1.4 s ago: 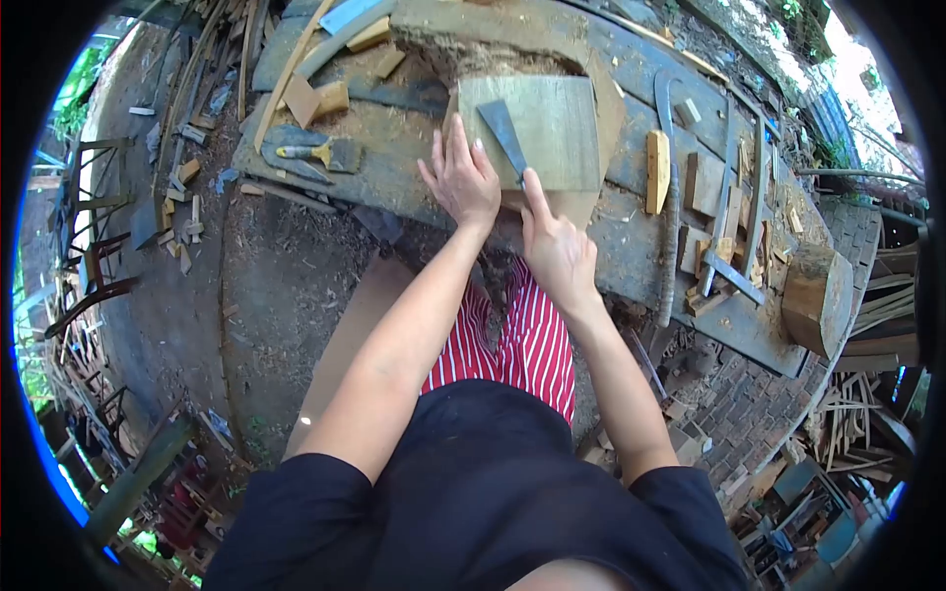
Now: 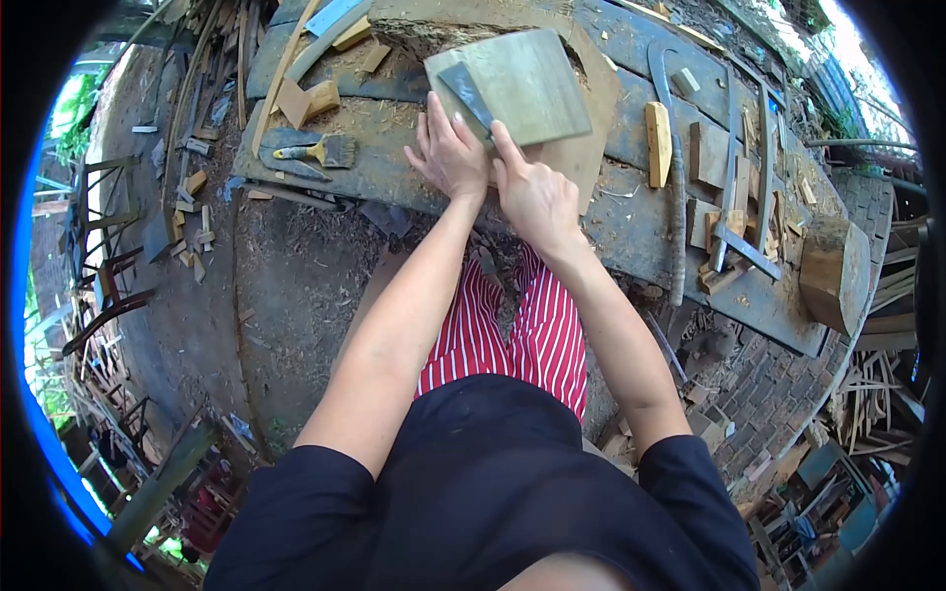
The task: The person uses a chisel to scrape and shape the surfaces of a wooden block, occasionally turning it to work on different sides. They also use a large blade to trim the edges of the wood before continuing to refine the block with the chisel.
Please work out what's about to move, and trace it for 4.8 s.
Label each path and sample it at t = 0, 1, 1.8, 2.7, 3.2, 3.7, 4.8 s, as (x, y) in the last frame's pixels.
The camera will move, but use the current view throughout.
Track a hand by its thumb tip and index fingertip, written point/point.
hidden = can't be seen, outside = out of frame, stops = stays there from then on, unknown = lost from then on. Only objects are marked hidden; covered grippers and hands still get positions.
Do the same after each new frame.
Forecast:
square greenish wooden block: (510, 89) (509, 92) (516, 127) stops
wide flat chisel with wooden handle: (486, 120) (498, 152) (562, 158) (565, 134) (578, 146) (571, 120) (540, 113)
left hand: (460, 119)/(431, 95) (456, 129)/(431, 102) (484, 75)/(488, 50) (482, 69)/(476, 61) (482, 67)/(478, 57) (479, 66)/(473, 58) (475, 73)/(467, 66)
right hand: (499, 166)/(499, 125) (513, 197)/(510, 154) (577, 203)/(584, 156) (578, 180)/(583, 136) (592, 190)/(595, 144) (585, 165)/(588, 126) (546, 150)/(555, 117)

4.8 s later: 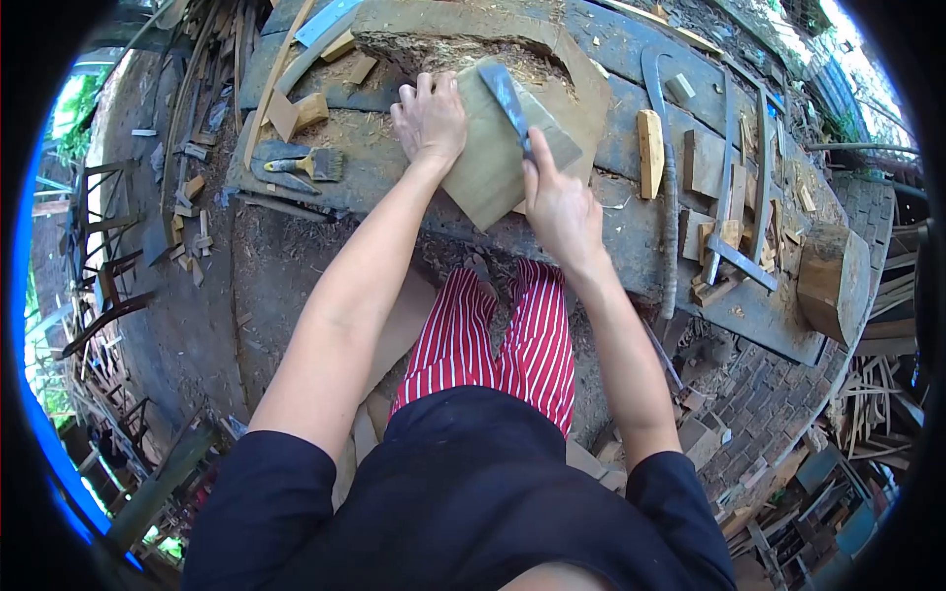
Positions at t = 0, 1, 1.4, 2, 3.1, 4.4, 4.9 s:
square greenish wooden block: (494, 143) (503, 104) (499, 94) (498, 94) (505, 126) (492, 131) (459, 139)
wide flat chisel with wooden handle: (520, 129) (486, 133) (488, 107) (504, 128) (614, 197) (612, 198) (561, 204)
left hand: (456, 87)/(449, 79) (505, 150)/(422, 97) (507, 143)/(420, 95) (514, 148)/(418, 97) (506, 107)/(474, 44) (431, 147)/(404, 140) (398, 110)/(377, 95)
right hand: (526, 168)/(536, 132) (498, 171)/(503, 129) (499, 144)/(502, 105) (513, 155)/(518, 115) (613, 244)/(627, 206) (610, 237)/(620, 206) (574, 238)/(575, 206)

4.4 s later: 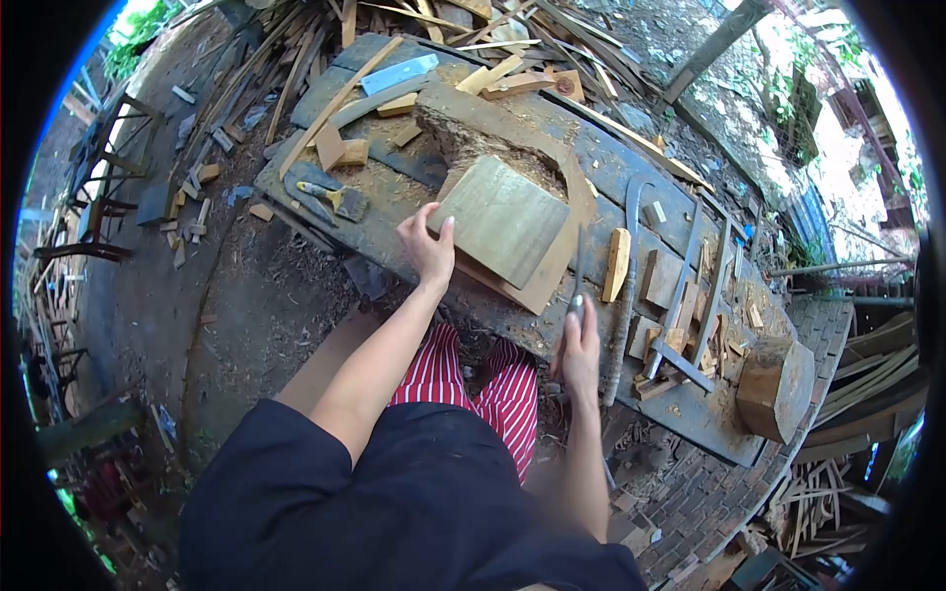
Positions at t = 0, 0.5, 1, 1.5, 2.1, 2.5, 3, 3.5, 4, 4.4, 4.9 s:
square greenish wooden block: (500, 220) (470, 220) (460, 224) (458, 223) (466, 220) stops
wide flat chisel with wooden handle: (578, 288) (539, 286) (503, 257) (506, 221) (507, 255) (512, 236) (515, 239) (517, 231) (514, 216) (511, 246) (513, 266)
left hand: (451, 219)/(431, 206) (432, 181)/(419, 163) (468, 182)/(469, 163) stops
right hand: (571, 317)/(583, 296) (544, 312)/(549, 290) (501, 295)/(513, 259) (504, 266)/(517, 231) (501, 291)/(514, 257) (508, 279)/(520, 246) (512, 277)/(524, 243) (515, 269)/(526, 233) (510, 254)/(523, 221) (506, 284)/(519, 249) (511, 310)/(534, 276)

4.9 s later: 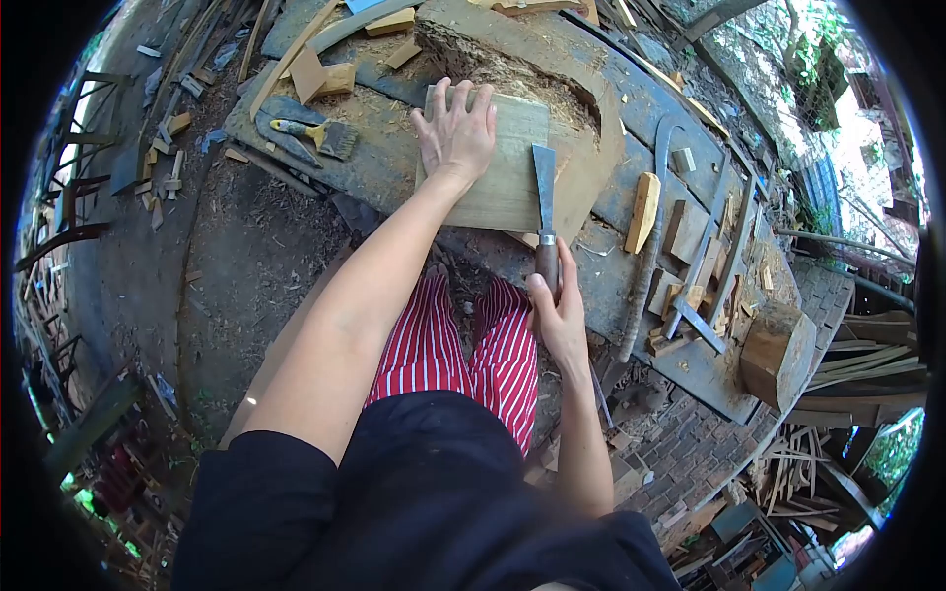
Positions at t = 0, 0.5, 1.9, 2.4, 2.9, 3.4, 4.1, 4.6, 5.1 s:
square greenish wooden block: (485, 161) (483, 162) (483, 159) (485, 159) (497, 189) (568, 102) (533, 113) (543, 112) (545, 106)
wide flat chisel with wooden handle: (545, 222) (545, 247) (546, 153) (550, 276) (598, 258) (619, 182) (579, 160) (584, 162) (615, 109)
left hand: (491, 108)/(486, 87) (491, 108)/(487, 87) (491, 109)/(487, 88) (494, 103)/(468, 63) (485, 136)/(463, 114) (540, 136)/(532, 76) (554, 158)/(507, 52) (557, 158)/(520, 42) (565, 163)/(535, 50)
right hand: (542, 276)/(569, 235) (544, 300)/(567, 263) (545, 197)/(566, 159) (546, 326)/(568, 295) (587, 306)/(594, 281) (618, 245)/(604, 212) (574, 232)/(593, 177) (588, 217)/(610, 162) (603, 165)/(627, 120)

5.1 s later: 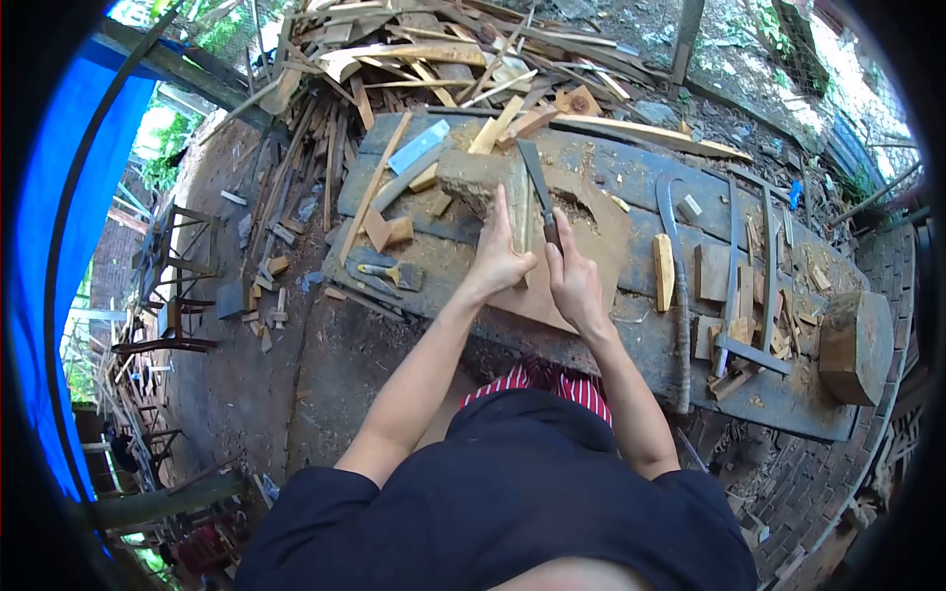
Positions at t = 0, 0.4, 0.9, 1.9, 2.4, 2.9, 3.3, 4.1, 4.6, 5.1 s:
square greenish wooden block: (510, 225) (511, 225) (511, 218) (516, 219) (491, 213) (483, 259) (509, 268) (487, 258) (478, 247) (478, 249)
wide flat chisel with wooden handle: (547, 208) (537, 236) (546, 229) (548, 228) (508, 217) (553, 272) (580, 296) (579, 326) (572, 297) (565, 308)
left hand: (533, 258)/(494, 188) (528, 247)/(485, 184) (529, 250)/(486, 187) (522, 255)/(495, 185) (503, 250)/(465, 191) (453, 278)/(446, 230) (466, 238)/(465, 230) (464, 251)/(458, 248) (503, 211)/(487, 193) (497, 208)/(482, 196)
right hand: (551, 250)/(560, 211) (546, 275)/(553, 233) (555, 274)/(560, 237) (553, 275)/(562, 231) (515, 250)/(518, 215) (563, 306)/(566, 275) (588, 327)/(594, 300) (595, 358)/(597, 326) (587, 327)/(590, 300) (578, 342)/(579, 307)

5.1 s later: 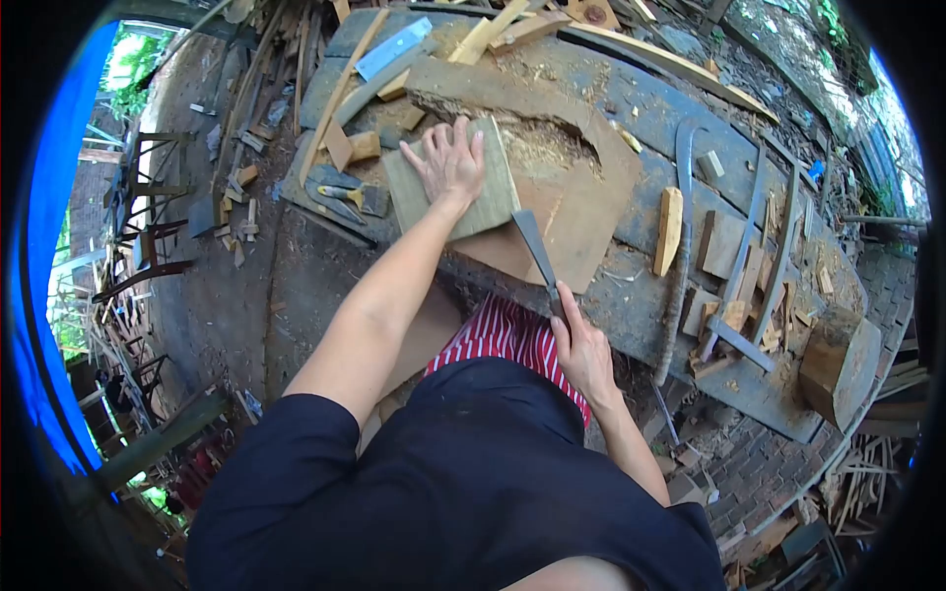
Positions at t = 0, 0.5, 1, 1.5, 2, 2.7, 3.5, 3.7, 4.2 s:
square greenish wooden block: (451, 183) (451, 182) (454, 182) (452, 180) (454, 179) (457, 206) (427, 225) stops
wide flat chisel with wooden handle: (548, 278) (538, 271) (555, 277) (539, 268) (609, 265) (640, 254) stops
long-handled curved blade: (684, 247) (684, 247) (684, 247) (684, 247) (684, 247) (683, 238) (514, 217) (521, 216) (522, 208)
left hand: (478, 135)/(461, 118) (478, 134)/(458, 119) (476, 133)/(456, 117) (477, 134)/(457, 118) (477, 132)/(456, 116) (446, 191)/(437, 176) (429, 231)/(395, 185) (432, 230)/(404, 182) (424, 225)/(393, 184)
right hand: (557, 320)/(566, 279) (541, 314)/(550, 277) (560, 314)/(572, 276) (542, 304)/(553, 273) (601, 295)/(619, 273) (675, 272)/(691, 254) (540, 256)/(538, 223) (546, 247)/(545, 236) (539, 241)/(537, 204)

